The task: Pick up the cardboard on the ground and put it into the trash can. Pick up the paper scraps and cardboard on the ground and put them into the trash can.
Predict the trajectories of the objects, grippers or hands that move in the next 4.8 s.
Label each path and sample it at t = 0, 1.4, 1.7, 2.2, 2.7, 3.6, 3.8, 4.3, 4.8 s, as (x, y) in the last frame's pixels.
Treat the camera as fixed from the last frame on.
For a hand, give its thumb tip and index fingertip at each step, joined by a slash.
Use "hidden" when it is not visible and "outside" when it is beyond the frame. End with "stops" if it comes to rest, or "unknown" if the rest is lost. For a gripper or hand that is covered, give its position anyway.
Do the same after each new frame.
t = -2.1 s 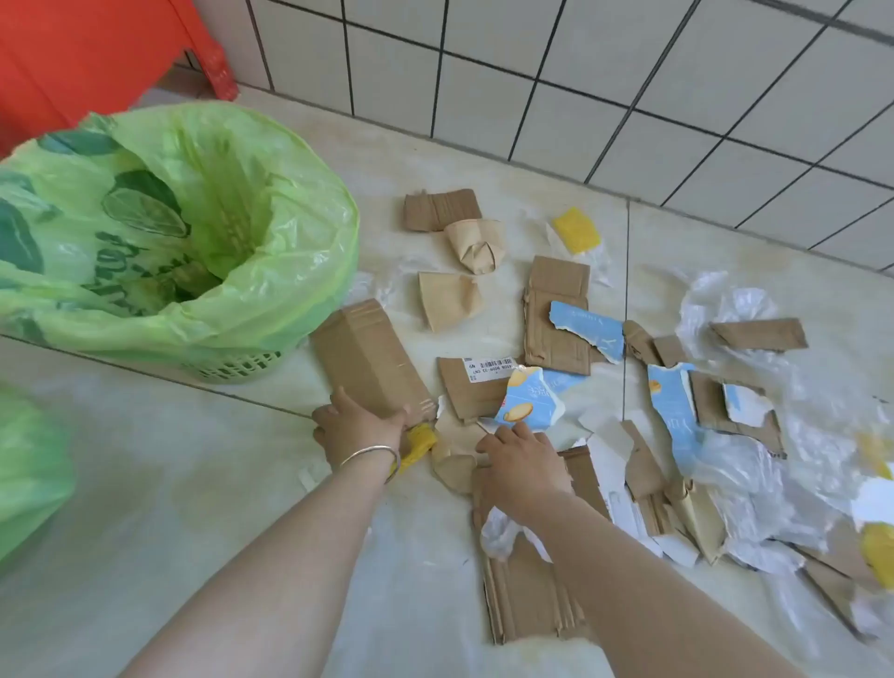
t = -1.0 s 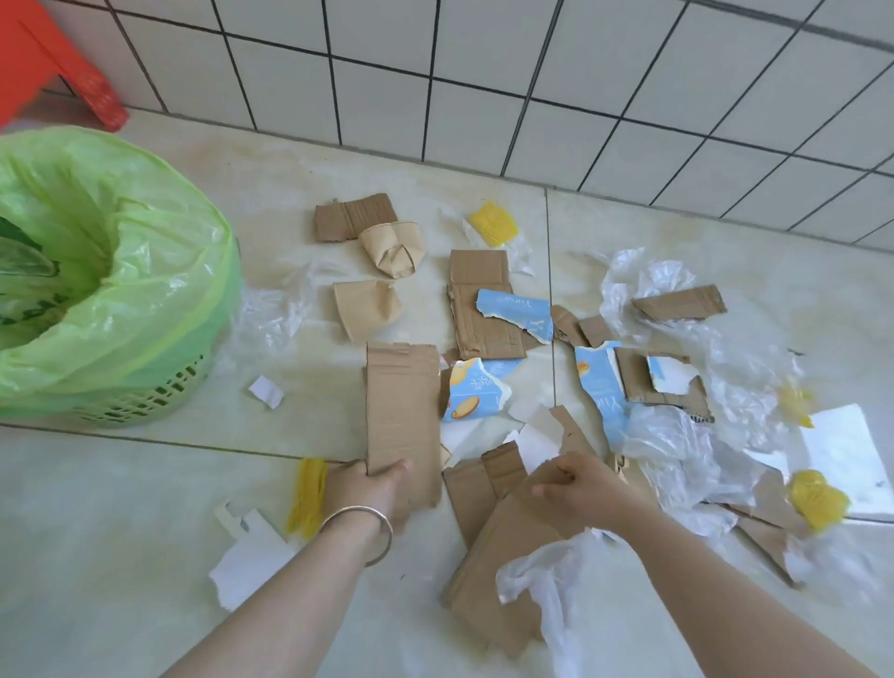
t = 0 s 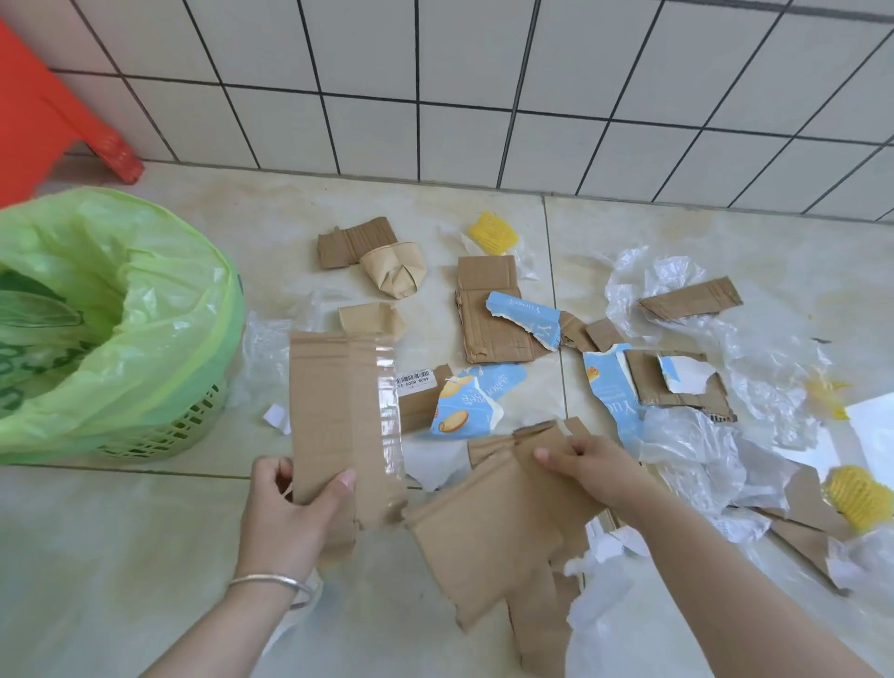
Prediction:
long taped cardboard piece: (346, 426) (401, 363) (245, 371) hidden hidden outside outside hidden hidden
large folded cardboard piece: (492, 528) (453, 487) (460, 432) outside outside outside outside hidden hidden
small cardboard with barcode sticker: (422, 396) (356, 392) (224, 395) hidden hidden hidden hidden hidden hidden
left hand: (355, 473)/(312, 473) (387, 410)/(378, 399) (248, 456)/(221, 405) unknown
right hand: (532, 451)/(543, 465) (483, 422)/(496, 423) (501, 372)/(508, 357) outside outside outside outside (482, 647)/(467, 664) (525, 523)/(504, 530)

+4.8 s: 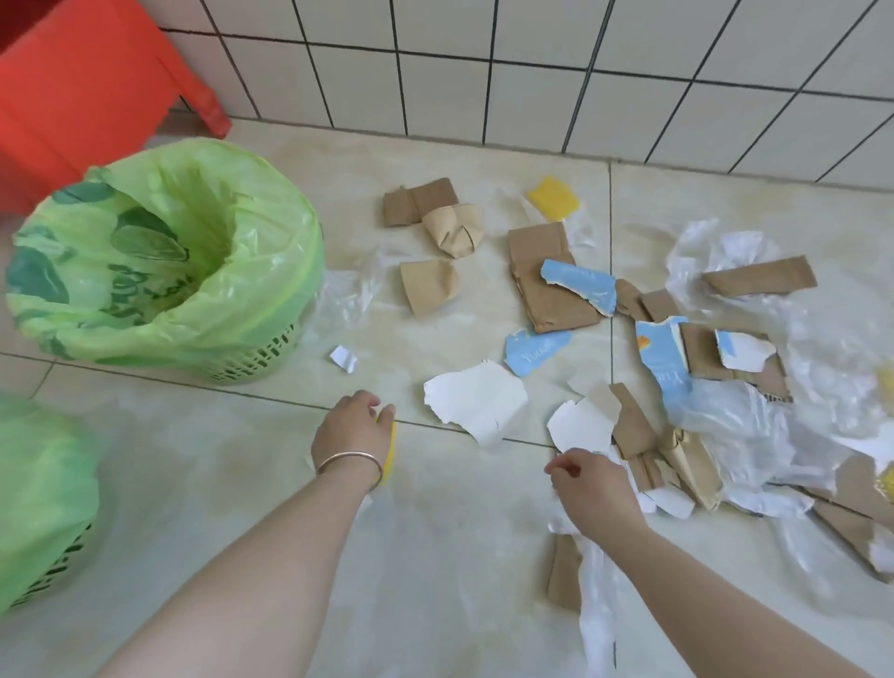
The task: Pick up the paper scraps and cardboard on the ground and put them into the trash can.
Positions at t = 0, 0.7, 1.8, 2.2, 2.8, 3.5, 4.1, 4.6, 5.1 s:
blue carton scrap with white back: (476, 398) (473, 363) (345, 516) (379, 449) (387, 355) (434, 265) (468, 290) (473, 222) outside
white torn paper with tab: (342, 493) (342, 493) (287, 473) (366, 382) (368, 321) (399, 237) (436, 258) (419, 185) outside
creased brown cardboard panel: (548, 277) (548, 277) (548, 277) (548, 277) (548, 277) (546, 287) (527, 319) (543, 251) (297, 243)
blue carton strip: (580, 285) (580, 285) (580, 285) (580, 285) (580, 285) (553, 276) (578, 287) (606, 299) (390, 314)
rounded white paper scrap: (583, 421) (583, 428) (585, 467) (595, 464) (609, 460) (605, 273) (542, 293) (583, 244) (327, 226)
cardboard with shipping label: (594, 469) (594, 469) (584, 482) (580, 487) (571, 470) (572, 240) (515, 287) (541, 216) (171, 165)
left hand: (384, 403)/(373, 399) (461, 350)/(453, 355) (329, 502)/(298, 534) (370, 433)/(371, 369) (378, 349)/(358, 345) (431, 260)/(411, 281) (454, 284)/(431, 294) (450, 221)/(435, 234) outside
right hand: (564, 467)/(543, 472) (575, 406)/(646, 389) (561, 456)/(608, 439) (567, 457)/(640, 439) (585, 444)/(598, 445) (607, 249)/(616, 270) (534, 276)/(548, 271) (576, 225)/(592, 228) (268, 183)/(336, 200)

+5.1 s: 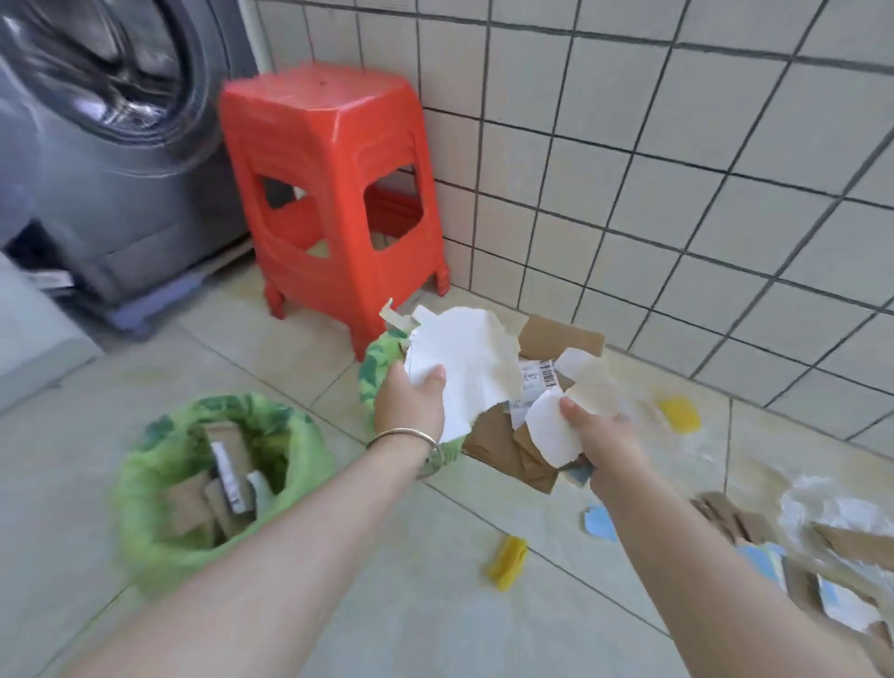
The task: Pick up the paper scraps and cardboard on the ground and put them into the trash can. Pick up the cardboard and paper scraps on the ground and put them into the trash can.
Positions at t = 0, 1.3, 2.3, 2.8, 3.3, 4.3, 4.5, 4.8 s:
creased brown cardboard panel: (531, 412) (240, 442) hidden hidden hidden hidden hidden hidden
small blue carton scrap: (601, 523) (601, 523) (601, 523) (601, 523) (601, 523) (601, 523) (620, 525) (623, 525)
small brown cardboard scrap: outside outside outside outside outside (607, 564) (618, 541) (621, 532)
jagged white paper scrap: hidden hidden outside outside outside (663, 675) outside outside
folded tan paper cup: outside outside outside outside outside outside (782, 671) (777, 670)
left hand: (436, 362)/(416, 367) (191, 501)/(188, 503) (552, 503)/(549, 484) outside outside (606, 568)/(594, 561) (615, 543)/(603, 534) (618, 533)/(610, 521)
right hand: (561, 398)/(576, 406) (218, 473)/(264, 450) (606, 555)/(583, 552) outside outside (696, 662)/(708, 670) outside outside

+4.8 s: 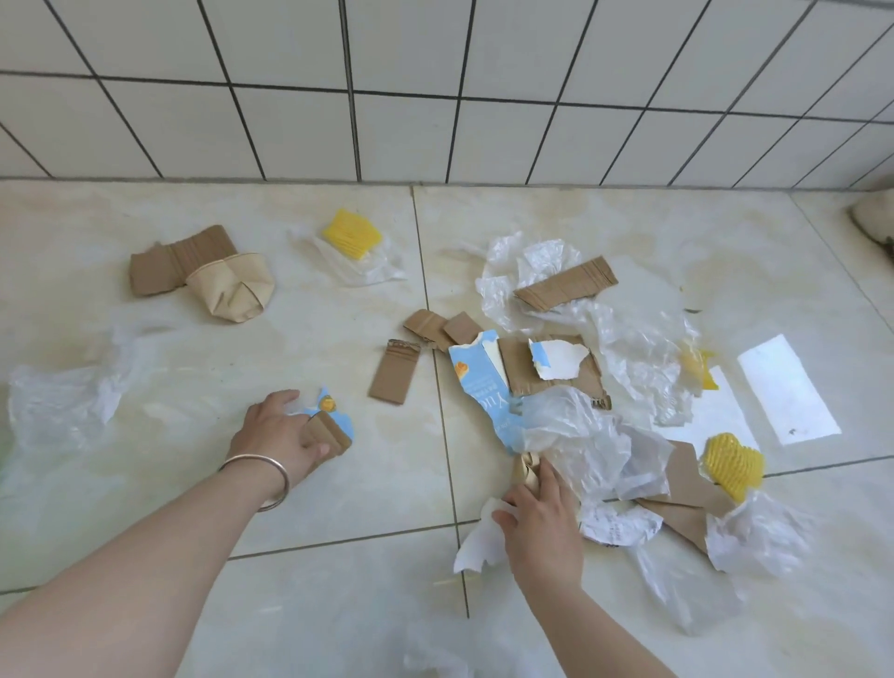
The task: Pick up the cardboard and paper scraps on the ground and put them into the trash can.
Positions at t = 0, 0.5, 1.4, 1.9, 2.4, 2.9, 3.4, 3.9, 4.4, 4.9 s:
small blue carton scrap: (332, 419) (339, 464) (423, 380) (428, 319) (445, 329) (410, 294) (78, 195) hidden hidden hidden
small brown cardboard scrap: (327, 433) (328, 483) (418, 363) (413, 316) (473, 333) (410, 311) outside hidden hidden hidden
jagged white paper scrap: (483, 538) (470, 546) (529, 361) (523, 373) (511, 392) (511, 369) (439, 228) hidden hidden hidden
folded tan paper cup: (528, 470) (494, 484) (553, 330) (547, 328) (538, 347) (553, 328) (510, 170) hidden hidden hidden
small rectangular cardboard tab: (394, 372) (394, 372) (403, 347) (398, 355) (404, 353) (410, 352) (16, 349) hidden hidden hidden
long blue torn carton piece: (486, 384) (486, 384) (486, 384) (486, 384) (460, 417) (427, 380) (112, 417) hidden hidden hidden
bent cardboard scrap: (443, 328) (443, 328) (443, 328) (443, 328) (428, 309) (355, 288) outside hidden hidden hidden
torn square cardboard piece: (550, 370) (550, 370) (539, 379) (518, 350) (504, 362) (498, 345) (400, 239) hidden hidden hidden
left hand: (324, 438)/(317, 424) (329, 496)/(321, 482) (411, 367)/(397, 355) (415, 322)/(374, 299) (476, 334)/(465, 339) (420, 314)/(413, 315) (18, 225)/outside unknown
right hand: (501, 520)/(505, 516) (482, 582)/(491, 538) (544, 337)/(564, 358) (529, 349)/(565, 340) (531, 367)/(555, 356) (532, 352)/(533, 364) (463, 189)/(425, 230) unknown

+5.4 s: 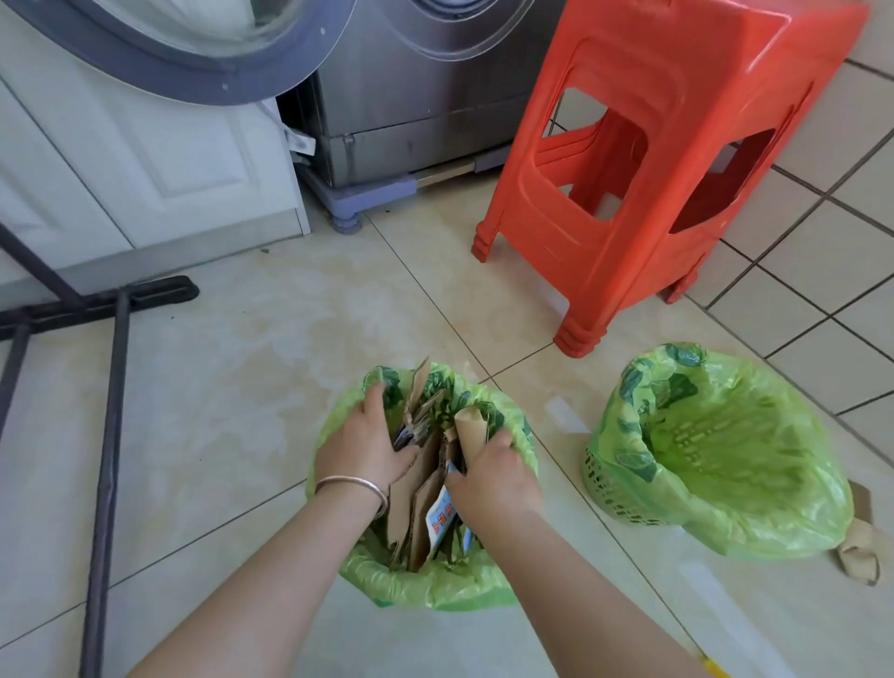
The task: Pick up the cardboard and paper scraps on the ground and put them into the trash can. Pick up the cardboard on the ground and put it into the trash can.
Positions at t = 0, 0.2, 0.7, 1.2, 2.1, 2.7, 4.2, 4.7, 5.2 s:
folded tan paper cup: (471, 431) (461, 431) (489, 471) hidden hidden hidden hidden hidden hidden
long folded cardboard piece: outside outside outside outside outside outside outside outside (891, 564)
crushed tan paper cup: (859, 551) (859, 551) (859, 551) (859, 551) (859, 551) (859, 551) (859, 551) (859, 551) (832, 519)
left hand: (409, 442)/(376, 382) (389, 479)/(416, 407) (410, 405)/(435, 403) outside outside outside outside outside outside/(883, 557)
right hand: (461, 466)/(503, 434) (477, 467)/(477, 406) (537, 501)/(531, 471) outside outside outside outside unknown

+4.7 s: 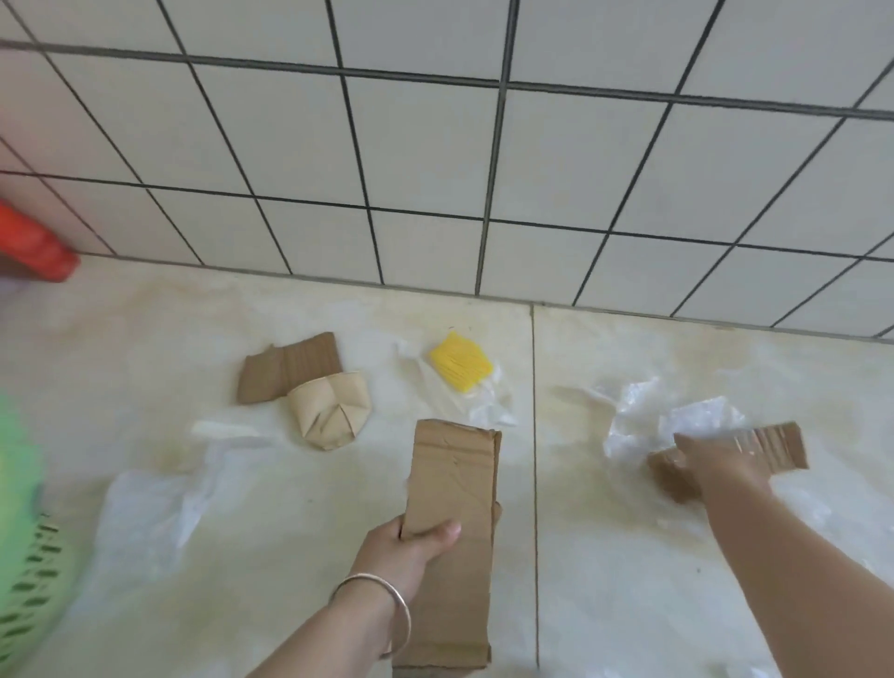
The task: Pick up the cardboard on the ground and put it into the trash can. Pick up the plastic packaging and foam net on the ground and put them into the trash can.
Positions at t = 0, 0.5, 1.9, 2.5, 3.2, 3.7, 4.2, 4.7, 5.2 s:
long folded cardboard piece: (450, 542) (331, 413) (308, 528) (201, 551) hidden hidden hidden hidden hidden
narrow cardboard strip: (679, 378) (662, 302) (332, 320) (368, 404) hidden hidden hidden hidden hidden
crushed tan paper cup: (330, 408) (287, 405) (365, 496) hidden hidden hidden hidden hidden hidden
short corrugated cardboard piece: (288, 366) (288, 366) (285, 377) (256, 492) hidden hidden hidden hidden hidden
left hand: (461, 527)/(459, 525) (327, 394)/(323, 408) (283, 510)/(291, 518) (173, 554)/(225, 560) unknown

